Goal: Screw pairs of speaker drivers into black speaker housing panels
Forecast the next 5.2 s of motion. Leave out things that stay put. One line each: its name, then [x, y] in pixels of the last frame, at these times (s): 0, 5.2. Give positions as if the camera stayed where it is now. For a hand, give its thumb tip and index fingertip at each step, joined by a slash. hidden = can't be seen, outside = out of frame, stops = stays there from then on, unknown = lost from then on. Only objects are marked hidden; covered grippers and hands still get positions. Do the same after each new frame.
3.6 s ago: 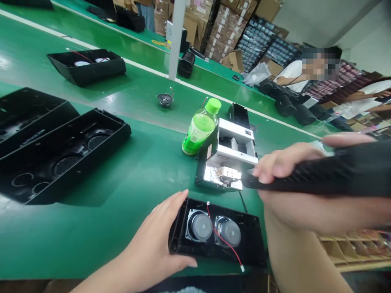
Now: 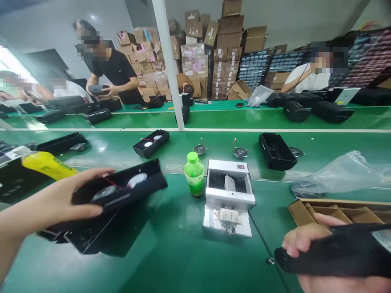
black housing with two fitted speakers: [121, 190] [177, 162]
black electric screwdriver: [339, 253] [264, 201]
left hand: [110, 192]/[111, 170] [179, 267]/[185, 281]
right hand: outside/[314, 223] outside

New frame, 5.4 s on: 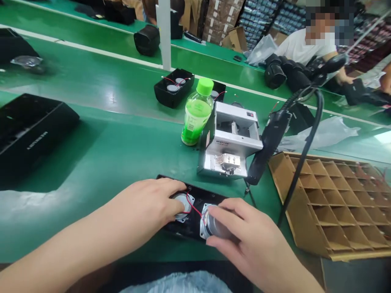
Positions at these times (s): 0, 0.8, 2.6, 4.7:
black electric screwdriver: [268, 146] [268, 146] [268, 146] [307, 187]
black speaker housing panel: [194, 212] [194, 212] [183, 221] [181, 221]
round silver speaker driver: [182, 205] [182, 205] [167, 213] hidden
round silver speaker driver: [213, 222] [206, 215] stops
left hand: [171, 210]/[181, 211] [178, 200]/[187, 209] [156, 242]/[167, 188] [199, 223]/[200, 213]
right hand: [211, 233]/[207, 213] [213, 229]/[204, 217] [374, 180]/[376, 160] [337, 193]/[290, 153]

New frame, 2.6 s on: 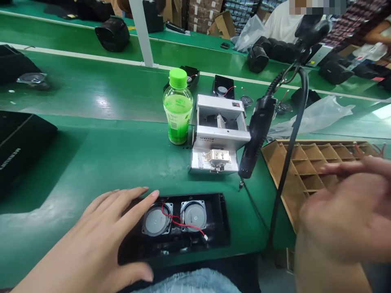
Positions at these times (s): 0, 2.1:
black electric screwdriver: [257, 137] [284, 190]
left hand: [149, 250]/[154, 194] [193, 225]/[193, 214]
right hand: [368, 165]/[369, 143] [320, 193]/[267, 148]

